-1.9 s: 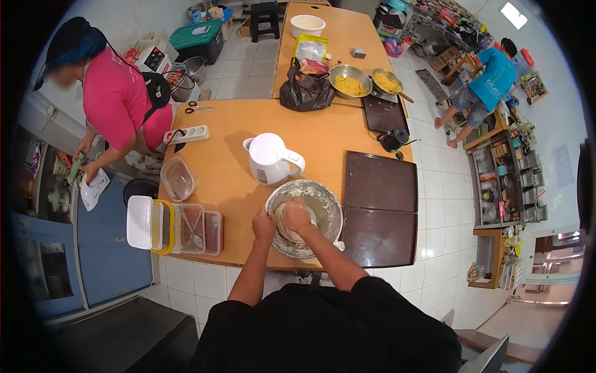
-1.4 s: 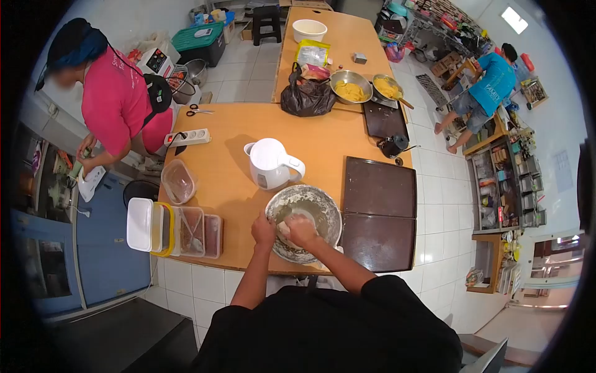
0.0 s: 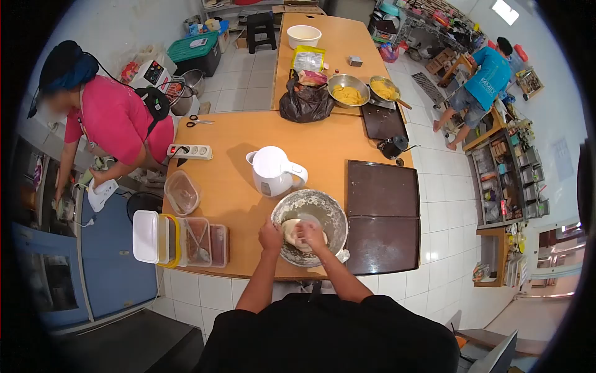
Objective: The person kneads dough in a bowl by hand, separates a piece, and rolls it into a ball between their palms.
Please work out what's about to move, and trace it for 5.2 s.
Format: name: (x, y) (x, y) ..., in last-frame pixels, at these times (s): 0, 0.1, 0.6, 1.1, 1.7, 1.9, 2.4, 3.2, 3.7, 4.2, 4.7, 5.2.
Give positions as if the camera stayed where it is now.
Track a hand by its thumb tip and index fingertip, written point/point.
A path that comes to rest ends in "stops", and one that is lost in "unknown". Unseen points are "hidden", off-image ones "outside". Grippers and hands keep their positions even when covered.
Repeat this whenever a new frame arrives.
large lump of dough: (296, 232) (298, 233) (295, 231) (295, 228) (296, 228) (294, 226) (294, 224) (297, 225) (301, 224) stops
right hand: (303, 218)/(295, 223) (310, 219)/(313, 220) (295, 228)/(311, 217) (309, 223)/(307, 222) (303, 230)/(312, 231) (297, 219)/(296, 230) (304, 209)/(307, 219) (298, 219)/(296, 229) (302, 216)/(302, 224) (290, 213)/(282, 224) (293, 210)/(287, 225) (284, 221)/(285, 230)

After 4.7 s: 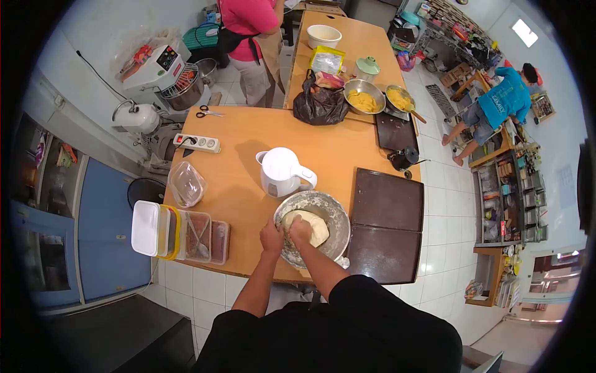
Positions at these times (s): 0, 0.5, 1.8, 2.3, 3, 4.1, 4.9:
right hand: (298, 213)/(290, 227) (287, 223)/(288, 232) (290, 226)/(287, 233) (296, 218)/(289, 232) (303, 225)/(298, 234) (289, 221)/(285, 231) (299, 218)/(298, 226)

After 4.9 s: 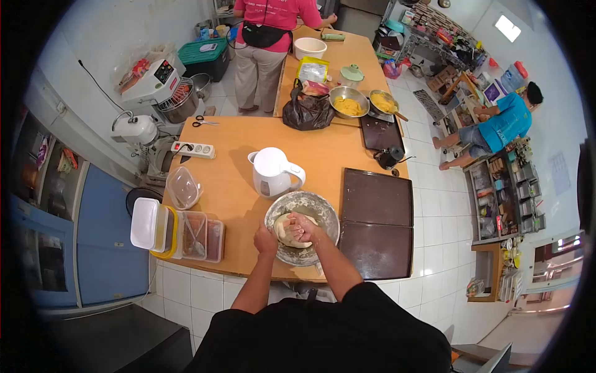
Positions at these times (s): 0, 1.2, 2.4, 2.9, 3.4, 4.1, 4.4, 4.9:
left hand: (272, 228)/(264, 222) (303, 243)/(307, 220) (308, 239)/(310, 221) (307, 239)/(311, 221) (309, 242)/(311, 221) (308, 236)/(311, 221) (307, 241)/(311, 221) (310, 243)/(312, 220)
right hand: (290, 214)/(289, 222) (308, 238)/(311, 231) (314, 238)/(317, 234) (316, 239)/(316, 228) (309, 234)/(312, 226) (314, 230)/(313, 240) (321, 221)/(326, 223) (308, 240)/(316, 234)

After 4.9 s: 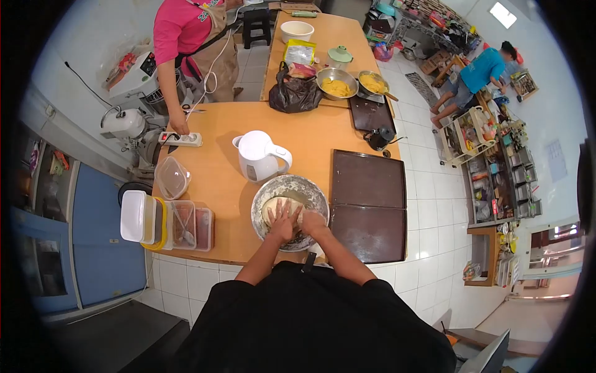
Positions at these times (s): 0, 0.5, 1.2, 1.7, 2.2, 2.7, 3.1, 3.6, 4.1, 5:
large lump of dough: (282, 213) (286, 213) (285, 218) (291, 234) stops
small piece of dough: hidden hidden (302, 217) (295, 208) (299, 216) (298, 209) (297, 203) hidden hidden hidden
left hand: (299, 227)/(301, 203) (297, 224)/(301, 202) (299, 225)/(295, 202) (280, 193)/(289, 193) (296, 198)/(301, 201) (302, 196)/(306, 188) (279, 192)/(298, 181) (265, 180)/(282, 163) (277, 197)/(289, 171) (270, 203)/(283, 175)
right hand: (298, 224)/(306, 218) (301, 221)/(308, 218) (305, 209)/(302, 214) (299, 207)/(296, 206) (293, 230)/(298, 203) (297, 189)/(305, 172) (297, 188)/(304, 171) (281, 203)/(287, 173) (297, 191)/(302, 164) (295, 201)/(297, 176)

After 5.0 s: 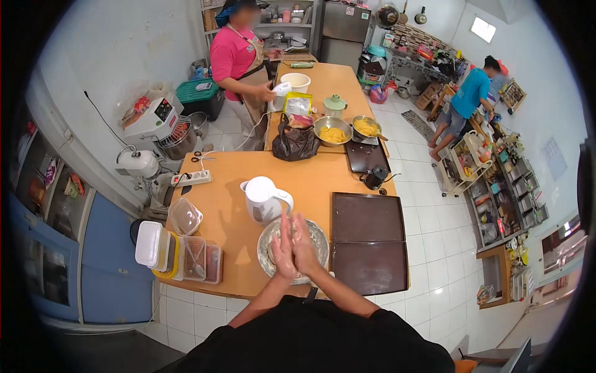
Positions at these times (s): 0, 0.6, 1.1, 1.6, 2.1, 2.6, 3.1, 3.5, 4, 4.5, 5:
right hand: (292, 232)/(295, 212) (290, 238)/(291, 218) (293, 245)/(289, 223) (300, 235)/(300, 222) (295, 238)/(295, 227) (303, 229)/(300, 220) (296, 234)/(292, 224) (289, 241)/(289, 228) (289, 235)/(286, 224) unknown

